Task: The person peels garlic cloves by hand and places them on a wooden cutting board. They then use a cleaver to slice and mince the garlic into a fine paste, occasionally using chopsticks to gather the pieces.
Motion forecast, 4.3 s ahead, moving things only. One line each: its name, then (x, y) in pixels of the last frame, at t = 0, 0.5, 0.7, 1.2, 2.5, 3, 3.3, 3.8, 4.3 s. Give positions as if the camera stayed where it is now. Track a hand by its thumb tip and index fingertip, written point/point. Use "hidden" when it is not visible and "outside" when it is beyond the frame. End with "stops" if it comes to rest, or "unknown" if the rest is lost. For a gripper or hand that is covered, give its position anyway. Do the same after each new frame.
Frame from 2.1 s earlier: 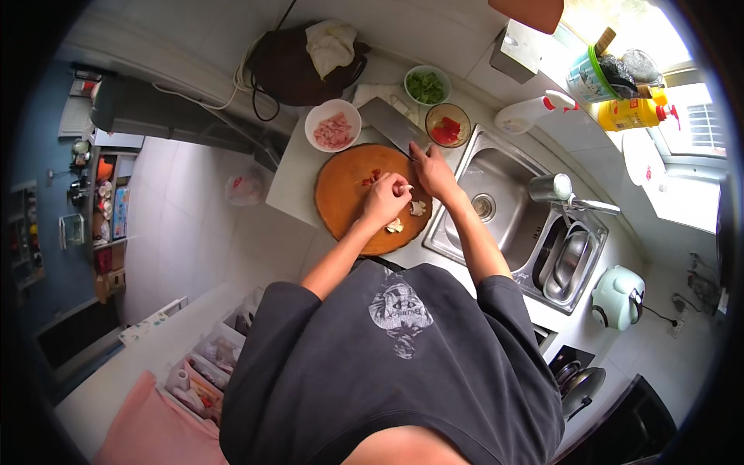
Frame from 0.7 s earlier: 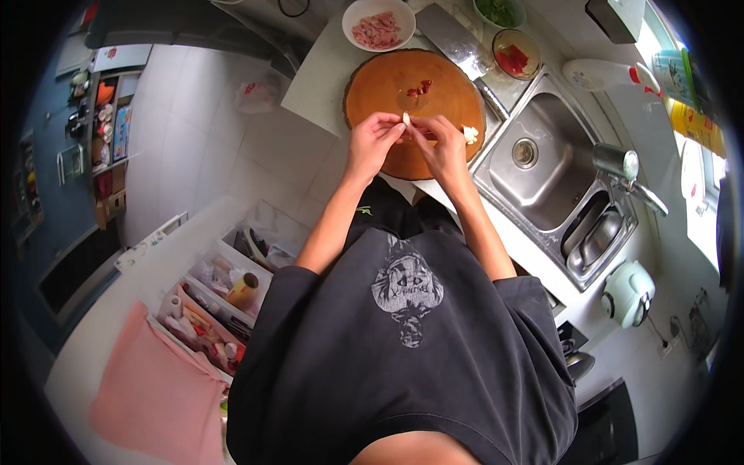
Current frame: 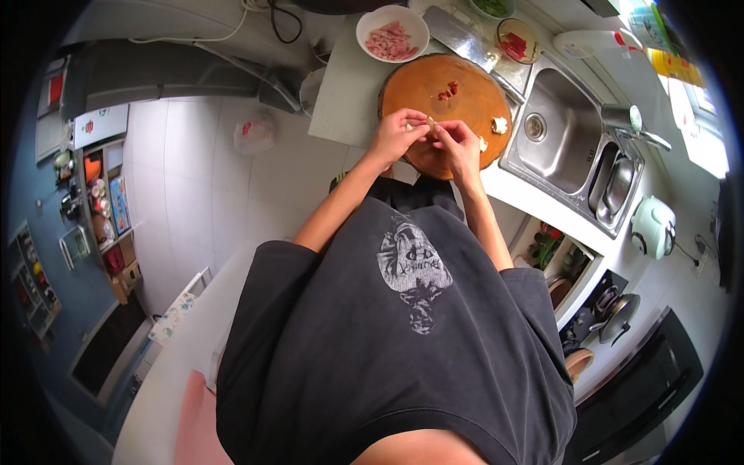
left hand: (426, 126)/(426, 119) (433, 128)/(430, 122) (435, 128)/(431, 122) (432, 128)/(432, 126) (413, 103)/(432, 113) (390, 101)/(391, 102) (335, 135)/(324, 142) (436, 101)/(425, 100) (478, 129)/(477, 117)
right hand: (438, 126)/(436, 126) (436, 126)/(437, 125) (440, 126)/(438, 125) (440, 129)/(439, 126) (461, 116)/(461, 114) (328, 88)/(326, 78) (313, 85)/(308, 72) (516, 143)/(520, 137) (495, 135)/(495, 126)

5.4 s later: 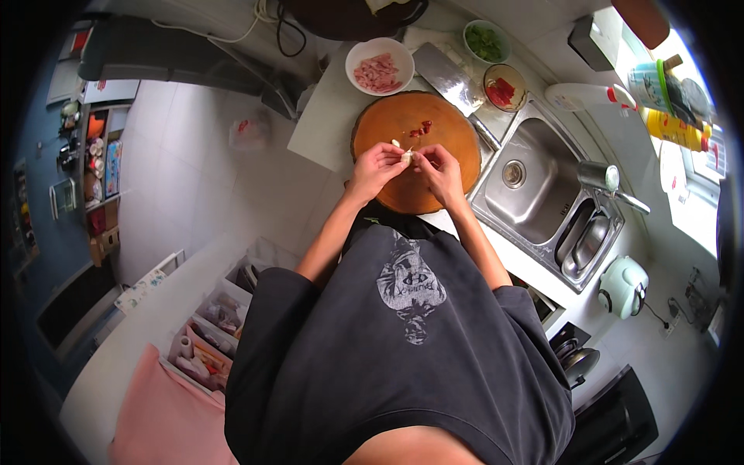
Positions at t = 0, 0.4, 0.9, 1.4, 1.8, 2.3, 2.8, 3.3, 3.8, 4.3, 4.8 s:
garlic clove: (443, 183) (443, 183) (443, 183) (443, 183) (443, 183) (443, 183) (443, 183) (443, 183) (443, 183) (438, 185) (414, 155)
left hand: (403, 162)/(401, 151) (400, 163)/(401, 152) (400, 165)/(400, 156) (400, 163)/(405, 155) (406, 165)/(406, 153) (396, 161)/(394, 148) (380, 151)/(388, 138) (420, 177)/(424, 161) (404, 142)/(408, 135) (436, 188)/(441, 177) (410, 161)/(412, 146)
right hand: (416, 155)/(417, 156) (404, 156)/(405, 149) (415, 153)/(408, 154) (417, 154)/(413, 151) (417, 157)/(418, 154) (428, 149)/(428, 148) (345, 110)/(343, 102) (325, 100)/(323, 96) (443, 84)/(445, 77) (439, 191)/(444, 180) (423, 159)/(418, 157)

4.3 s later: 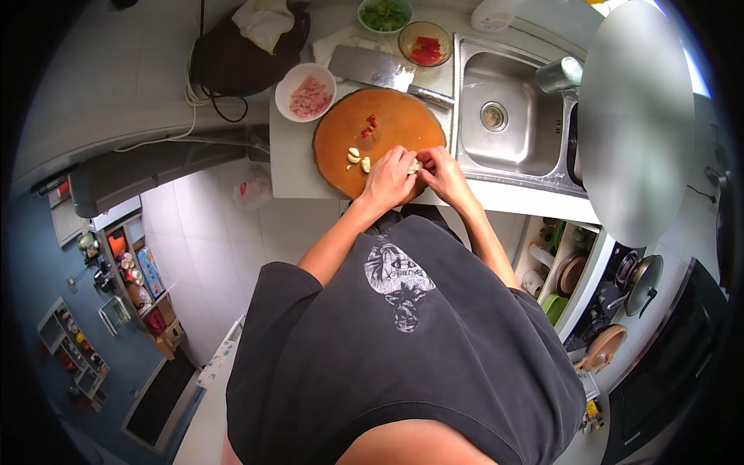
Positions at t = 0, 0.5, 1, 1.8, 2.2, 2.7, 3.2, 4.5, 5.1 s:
garlic clove: (414, 166) (376, 152) (348, 153) (361, 148) (361, 153) (349, 153) stops
left hand: (415, 169)/(414, 157) (377, 158)/(372, 143) (356, 156)/(351, 145) (374, 151)/(368, 142) (369, 154)/(364, 143) (367, 156)/(363, 143) (300, 166)/(294, 161) (263, 148)/(266, 142) (279, 138)/(283, 132)
right hand: (421, 171)/(421, 158) (387, 150)/(384, 150) (367, 149)/(365, 149) (374, 145)/(374, 140) (378, 136)/(377, 136) (382, 132)/(383, 131) (339, 132)/(342, 130) (272, 152)/(270, 145) unknown

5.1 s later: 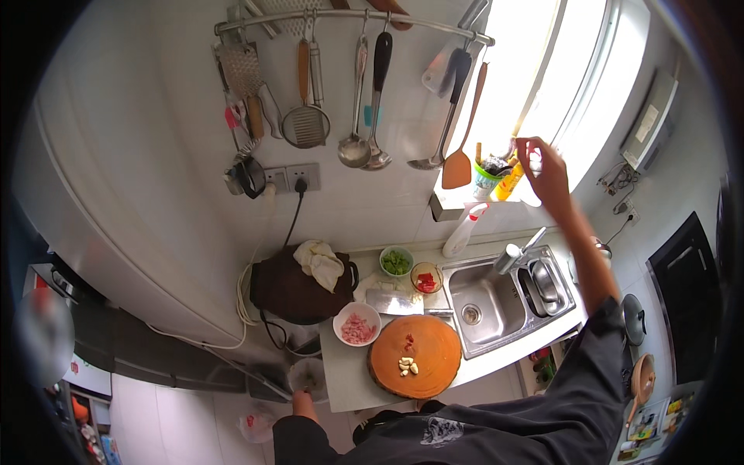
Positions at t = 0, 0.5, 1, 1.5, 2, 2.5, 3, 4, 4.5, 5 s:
slim shiny cleaver: hidden hidden hidden (480, 332) (451, 356) (447, 355) (455, 346) (446, 338) (447, 367) (447, 359)
garlic clove: (408, 360) (408, 360) (408, 360) (429, 352) (436, 353) stops
left hand: (297, 373)/(300, 369) (287, 398)/(295, 405) (366, 382)/(367, 393) (421, 358)/(416, 357) (431, 361)/(427, 359) (430, 360)/(426, 360) (420, 363)/(417, 361) (319, 379)/(312, 377) (414, 376)/(410, 374) (424, 378)/(422, 371)

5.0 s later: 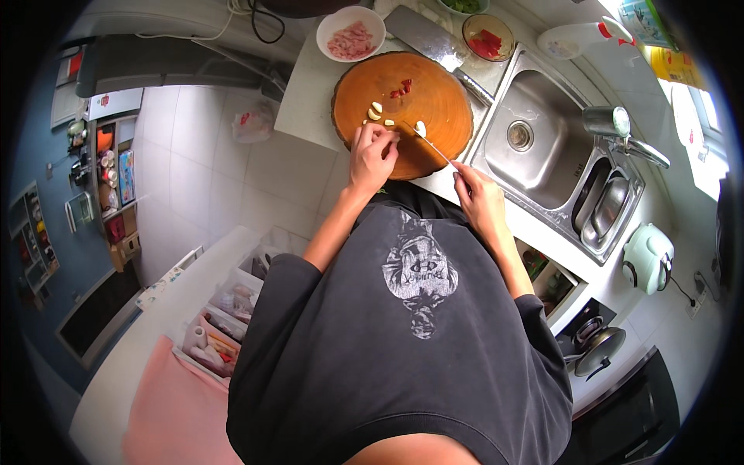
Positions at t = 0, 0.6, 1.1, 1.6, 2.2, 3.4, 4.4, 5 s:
slim shiny cleaver: (434, 146) (423, 155) (437, 152) (436, 152) (422, 160) (448, 177) (443, 138) (463, 166)
left hand: (394, 148)/(396, 137) (396, 145)/(392, 139) (401, 147)/(394, 135) (397, 149)/(397, 136) (395, 152)/(396, 144) (413, 155)/(413, 143) (286, 89)/(285, 87) (376, 120)/(371, 116)
right hand: (458, 177)/(456, 165) (452, 184)/(449, 169) (461, 181)/(458, 166) (459, 183)/(457, 168) (447, 196)/(447, 178) (479, 208)/(465, 185) (469, 176)/(463, 155) (485, 202)/(484, 183)

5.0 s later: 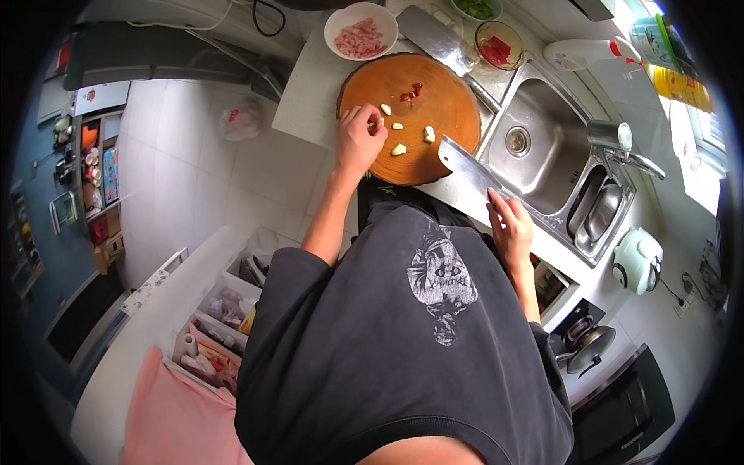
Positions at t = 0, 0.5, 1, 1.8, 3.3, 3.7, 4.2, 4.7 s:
slim shiny cleaver: (470, 172) (469, 164) (457, 146) (444, 126) (402, 118) (451, 115) (464, 127) (443, 110)
split garlic clove: (381, 115) (378, 113) (387, 114) (383, 111) (383, 103) (386, 100) (386, 112) (386, 112)
left hand: (381, 122)/(376, 118) (373, 118)/(369, 115) (385, 120)/(377, 124) (390, 118)/(382, 117) (390, 124)/(381, 119) (385, 110)/(379, 102) (318, 80)/(315, 75) (301, 76)/(295, 74)
right hand: (490, 208)/(491, 190) (491, 200)/(492, 183) (483, 185)/(483, 167) (465, 156)/(465, 141) (440, 145)/(431, 126) (482, 153)/(478, 132) (486, 173)/(486, 155) (462, 148)/(464, 134)

